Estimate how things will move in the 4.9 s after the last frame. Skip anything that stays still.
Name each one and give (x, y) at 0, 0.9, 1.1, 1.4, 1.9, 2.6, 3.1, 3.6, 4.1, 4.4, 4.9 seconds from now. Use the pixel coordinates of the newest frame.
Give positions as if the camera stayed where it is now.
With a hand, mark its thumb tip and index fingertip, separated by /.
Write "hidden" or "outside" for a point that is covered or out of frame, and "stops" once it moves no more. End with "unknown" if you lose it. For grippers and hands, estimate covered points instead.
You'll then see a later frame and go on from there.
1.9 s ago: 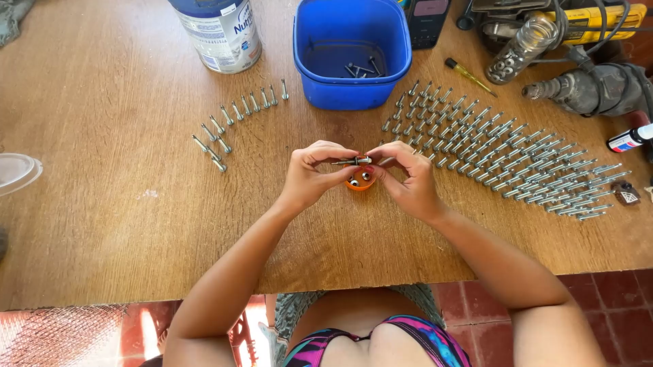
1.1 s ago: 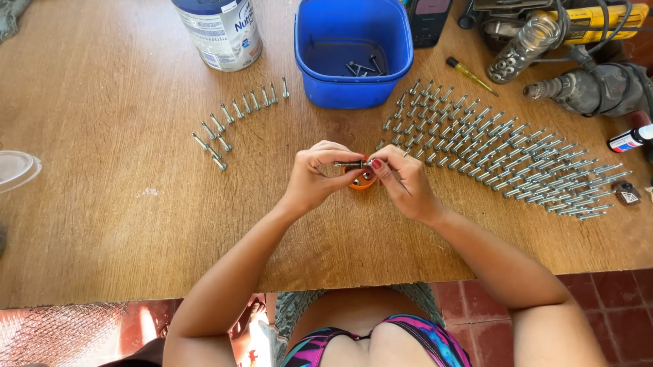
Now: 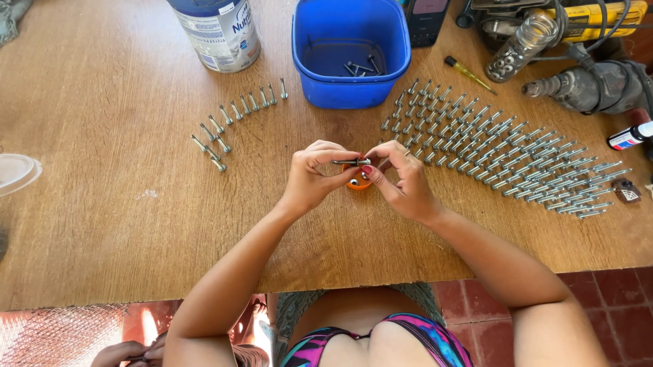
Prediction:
right hand: (365, 165)/(365, 159) (365, 164)/(366, 163) (366, 161)/(365, 175) (372, 158)/(370, 181) (374, 160)/(377, 188) (372, 162)/(372, 187) (365, 167)/(364, 168) (372, 154)/(386, 187) (359, 179)/(351, 169) (363, 174)/(353, 171) (355, 183)/(354, 179)

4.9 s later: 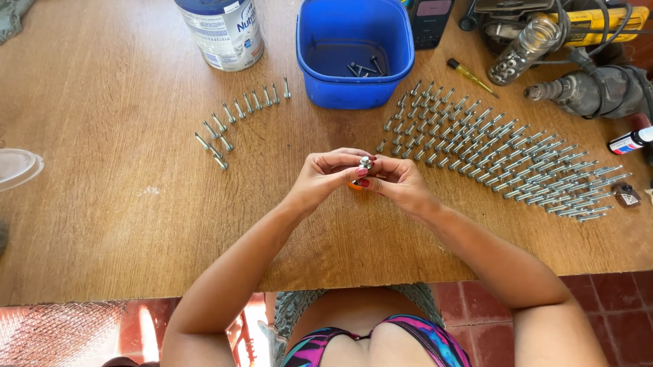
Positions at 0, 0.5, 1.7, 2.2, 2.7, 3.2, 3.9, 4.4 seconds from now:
silver hex-head screw with washer: (364, 168) (364, 168) (365, 173) (363, 169) (358, 164) (362, 166) (363, 156) (378, 135)
left hand: (367, 172)/(369, 160) (364, 170)/(369, 160) (366, 177)/(371, 166) (361, 168)/(367, 159) (357, 162)/(363, 151) (360, 164)/(365, 153) (360, 162)/(361, 147) (370, 197)/(370, 179)
right hand: (357, 182)/(356, 178) (365, 177)/(356, 175) (353, 192)/(362, 186) (357, 182)/(355, 180) (365, 172)/(358, 168) (357, 183)/(354, 176) (366, 165)/(364, 163) (385, 143)/(380, 140)

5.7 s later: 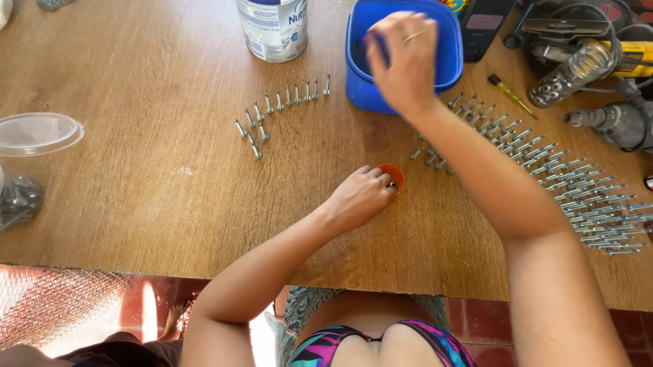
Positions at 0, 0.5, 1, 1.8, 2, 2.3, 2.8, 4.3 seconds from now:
silver hex-head screw: (262, 131) (263, 134) (285, 112) (434, 147) (423, 152) (427, 161) stops
left hand: (378, 194)/(384, 195) (383, 195)/(385, 198) (394, 200)/(390, 193) (395, 189)/(396, 184) (395, 187)/(395, 183) (405, 156)/(406, 144) (410, 157)/(403, 148) (411, 165)/(411, 149)
right hand: (371, 36)/(374, 31) (267, 131)/(263, 121) (292, 113)/(287, 106) (431, 162)/(434, 150) (425, 165)/(426, 155) (429, 169)/(432, 160) (432, 168)/(431, 161) (433, 172)/(443, 151)

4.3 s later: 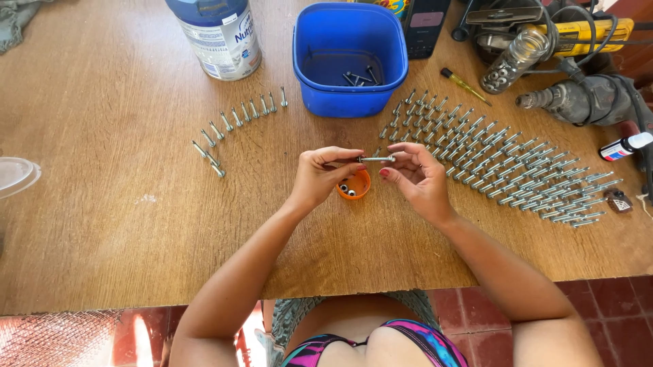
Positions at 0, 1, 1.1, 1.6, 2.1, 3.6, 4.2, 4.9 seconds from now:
right hand: (383, 172)/(390, 150) (384, 169)/(386, 154) (386, 166)/(386, 155) (390, 160)/(386, 183) (388, 165)/(384, 160) (382, 170)/(381, 160) (383, 170)/(383, 156) (386, 166)/(380, 160)

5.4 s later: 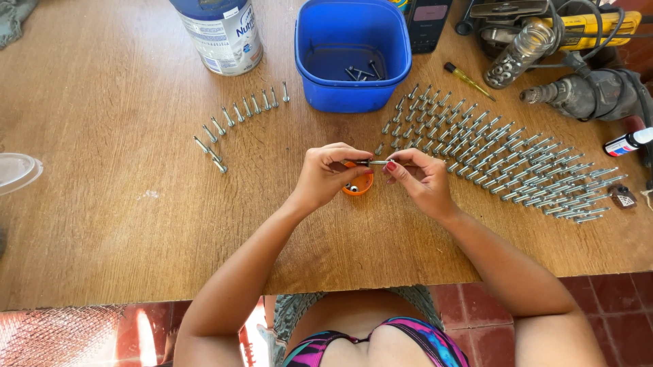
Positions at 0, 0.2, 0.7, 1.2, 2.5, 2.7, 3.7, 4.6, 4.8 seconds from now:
right hand: (390, 164)/(386, 161) (394, 159)/(390, 185) (386, 165)/(386, 154) (392, 160)/(384, 171) (384, 165)/(386, 155) (387, 163)/(386, 163) (390, 162)/(386, 168) (384, 167)/(385, 160) (387, 166)/(384, 166)

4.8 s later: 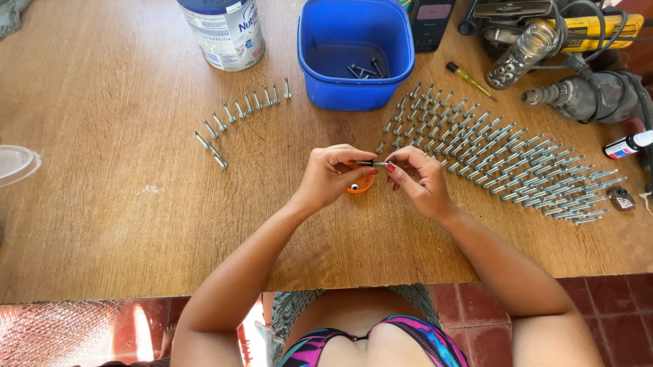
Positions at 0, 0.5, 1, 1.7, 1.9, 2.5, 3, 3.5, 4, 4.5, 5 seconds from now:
left hand: (374, 170)/(375, 155) (375, 171)/(374, 155) (378, 176)/(379, 161) (376, 174)/(379, 160) (377, 176)/(379, 162) (376, 176)/(379, 161) (374, 173)/(376, 156) (378, 179)/(381, 165) (376, 174)/(377, 157) (379, 182)/(381, 167) (376, 171)/(376, 156)
right hand: (390, 164)/(387, 164) (391, 162)/(385, 160) (392, 160)/(391, 188) (392, 162)/(387, 172) (392, 158)/(389, 189) (387, 165)/(389, 187) (388, 166)/(388, 158) (392, 163)/(395, 195) (387, 167)/(387, 162) (392, 164)/(393, 194) (383, 175)/(368, 171)

